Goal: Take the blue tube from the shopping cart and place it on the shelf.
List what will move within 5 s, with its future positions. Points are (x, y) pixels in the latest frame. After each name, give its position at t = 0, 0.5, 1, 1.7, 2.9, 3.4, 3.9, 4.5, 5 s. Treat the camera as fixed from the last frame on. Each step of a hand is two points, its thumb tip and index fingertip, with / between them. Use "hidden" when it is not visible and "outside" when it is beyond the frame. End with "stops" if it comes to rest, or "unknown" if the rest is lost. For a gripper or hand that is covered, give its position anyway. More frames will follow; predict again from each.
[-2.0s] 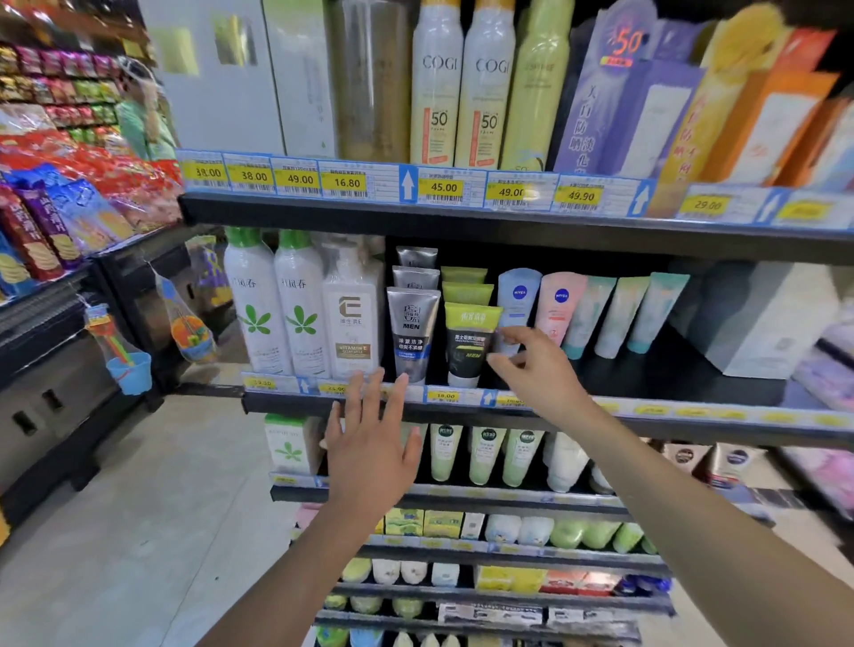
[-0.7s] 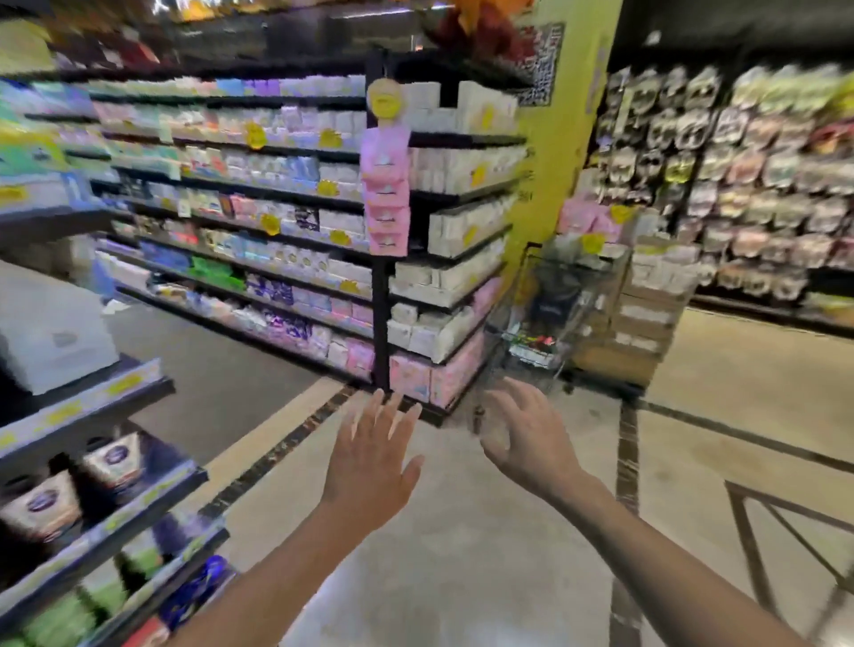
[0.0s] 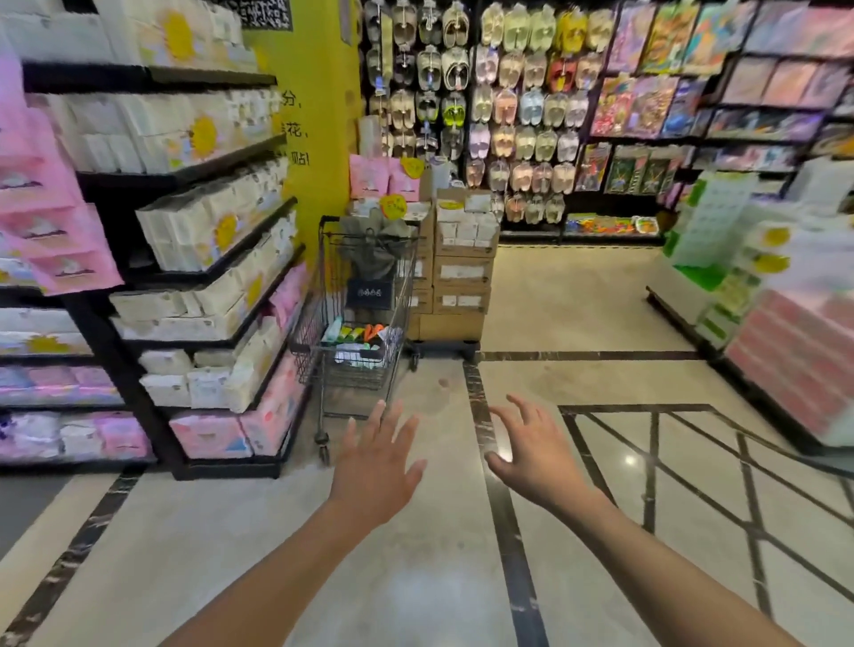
light blue Nivea tube: hidden (339, 353) (339, 353) (339, 353) (339, 353) (335, 348) (333, 350) (330, 345) (311, 307)
light blue Nivea tube: hidden (350, 352) (350, 352) (350, 352) (350, 352) (350, 352) (350, 358) (340, 345) (318, 307)
left hand: (419, 465)/(408, 430) (462, 354)/(456, 338) (441, 299)/(434, 283) (398, 286)/(385, 279) (344, 340)/(331, 343) (338, 349)/(330, 351) (343, 345)/(338, 350) (343, 335)/(335, 343) (324, 299)/(310, 307)
right hand: (485, 452)/(491, 405) (502, 359)/(508, 336) (467, 289)/(465, 275) (415, 267)/(408, 261) (359, 320)/(352, 323) (355, 325)/(350, 328) (354, 343)/(343, 347) (344, 332)/(339, 333) (320, 295)/(317, 297)

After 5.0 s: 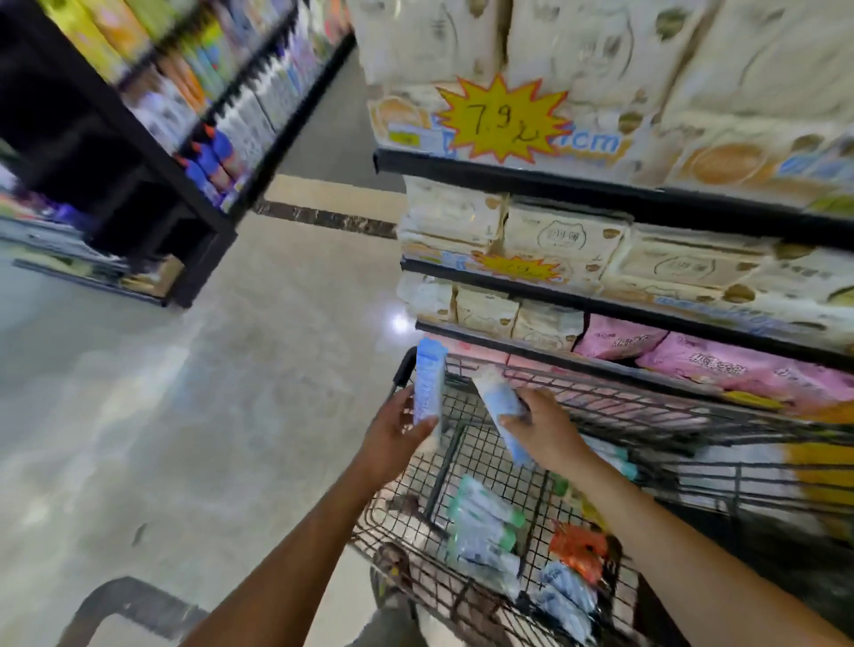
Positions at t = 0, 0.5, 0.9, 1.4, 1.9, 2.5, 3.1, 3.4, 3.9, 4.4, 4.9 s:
light blue Nivea tube: (428, 390) (164, 407) outside outside outside outside outside outside outside outside outside
light blue Nivea tube: (504, 415) (259, 382) outside outside outside outside outside outside outside outside outside
left hand: (435, 417)/(424, 387) (171, 445)/(145, 411) outside outside outside outside outside outside outside outside outside
right hand: (501, 416)/(510, 411) (236, 391)/(257, 397) outside outside outside outside outside outside outside outside outside

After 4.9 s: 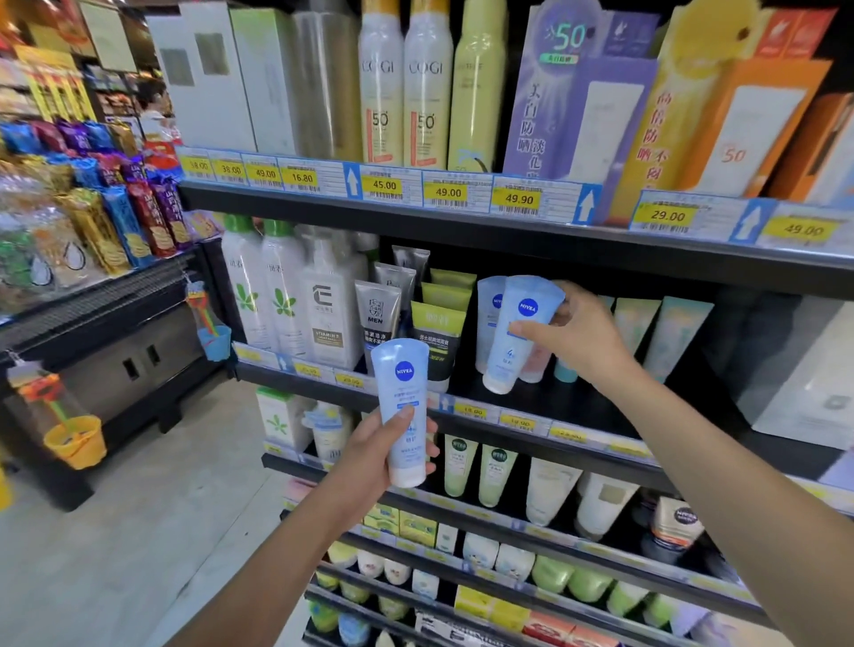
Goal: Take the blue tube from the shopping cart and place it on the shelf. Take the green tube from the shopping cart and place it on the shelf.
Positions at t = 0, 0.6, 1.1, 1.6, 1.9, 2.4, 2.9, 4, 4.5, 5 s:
light blue Nivea tube: (403, 410) (406, 405) (482, 403) (567, 368) (568, 335) (550, 358) (553, 360) hidden hidden hidden
light blue Nivea tube: (519, 334) (496, 348) (496, 342) (496, 342) (496, 342) (496, 342) (496, 342) hidden hidden hidden
left hand: (412, 412)/(426, 407) (415, 401)/(424, 402) (495, 409)/(505, 402) (551, 414)/(545, 372) (476, 427)/(484, 379) (451, 445)/(469, 400) (450, 449)/(468, 401) unknown
right hand: (513, 329)/(530, 302) (486, 347)/(508, 309) (542, 348)/(557, 318) (567, 359)/(566, 342) (565, 325)/(569, 310) (548, 351)/(550, 336) (567, 370)/(584, 354) unknown

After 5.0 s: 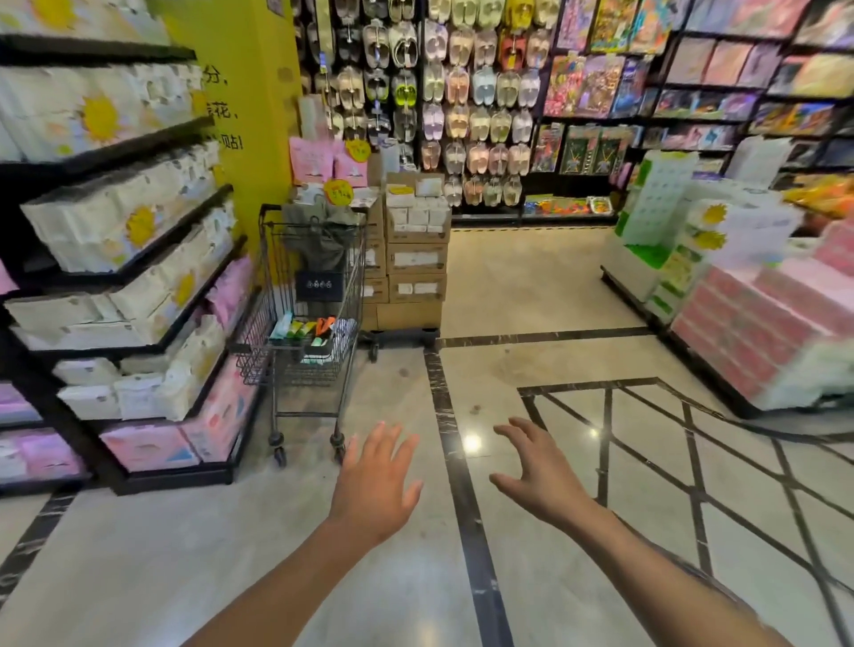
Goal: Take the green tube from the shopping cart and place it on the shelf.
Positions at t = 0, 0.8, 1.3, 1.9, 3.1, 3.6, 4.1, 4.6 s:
white and green tube: hidden (309, 348) (309, 348) (309, 348) (309, 348) (298, 329) (295, 303) (281, 272)
white and green tube: hidden (319, 349) (319, 349) (319, 349) (319, 349) (322, 351) (304, 319) (281, 277)
left hand: (417, 496)/(407, 453) (399, 329)/(391, 317) (365, 284)/(359, 276) (319, 278)/(308, 274) (316, 353)/(307, 358) (313, 359)/(307, 363) (296, 322)/(298, 323) (269, 277)/(274, 279)
right hand: (492, 475)/(496, 428) (435, 324)/(434, 312) (392, 274)/(391, 268) (338, 262)/(335, 265) (314, 343)/(310, 345) (306, 324)/(301, 326) (305, 302)/(299, 304) (291, 271)/(281, 274)

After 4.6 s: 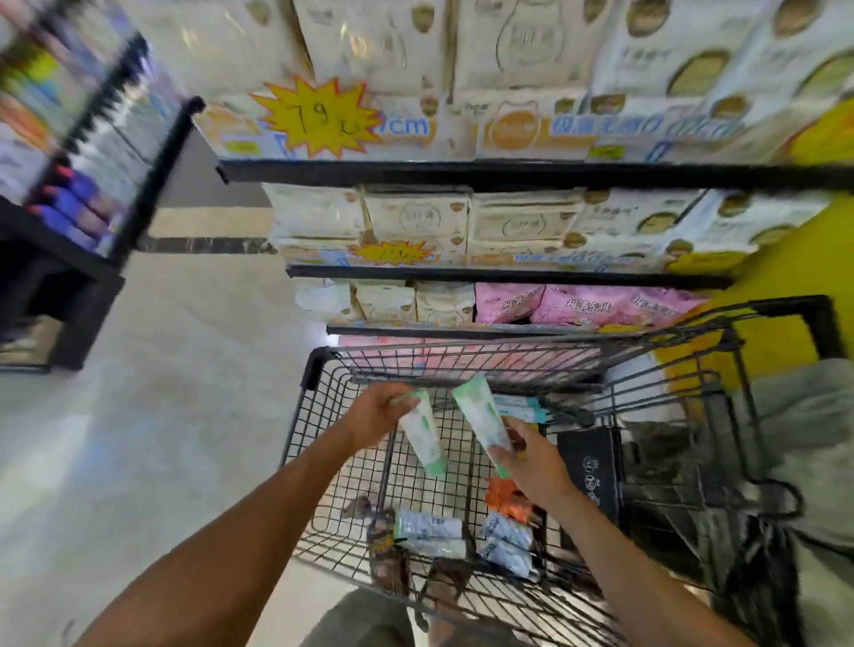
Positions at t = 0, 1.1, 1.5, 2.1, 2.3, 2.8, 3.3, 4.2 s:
white and green tube: (484, 422) (5, 558) outside outside outside outside outside outside
white and green tube: (423, 432) outside outside outside outside outside outside outside
left hand: (418, 403)/(413, 417) outside outside outside outside outside outside outside
right hand: (489, 448)/(498, 420) (15, 592)/(25, 550) outside outside outside outside outside outside

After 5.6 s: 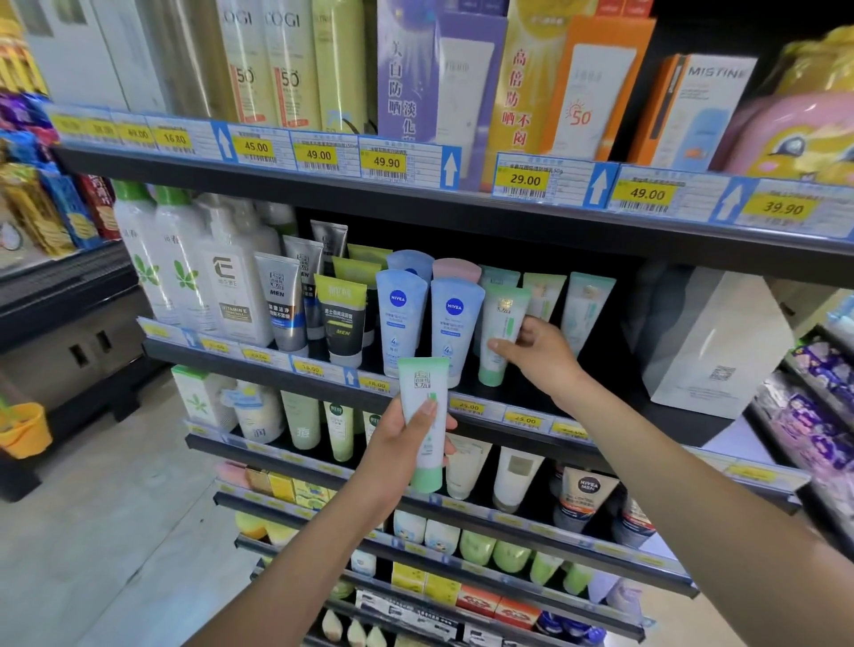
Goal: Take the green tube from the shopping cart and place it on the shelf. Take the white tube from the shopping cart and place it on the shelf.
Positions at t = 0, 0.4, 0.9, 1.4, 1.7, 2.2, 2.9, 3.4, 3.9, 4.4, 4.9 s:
white and green tube: (500, 335) (501, 335) (510, 305) (510, 305) (510, 305) (510, 305) (510, 305) (510, 305) hidden hidden hidden
white and green tube: (424, 423) (439, 422) (494, 413) (505, 340) (504, 343) (499, 353) (501, 352) (501, 352) hidden hidden hidden
left hand: (433, 401)/(439, 395) (448, 402)/(455, 400) (508, 398)/(514, 397) (443, 395)/(447, 362) (430, 418)/(435, 378) (431, 421)/(433, 378) (492, 457)/(486, 404) outside unknown
right hand: (491, 341)/(494, 324) (501, 354)/(517, 328) (500, 372)/(502, 358) (518, 306)/(516, 302) (508, 312)/(507, 309) (502, 329)/(503, 324) (594, 392)/(603, 369) outside unknown

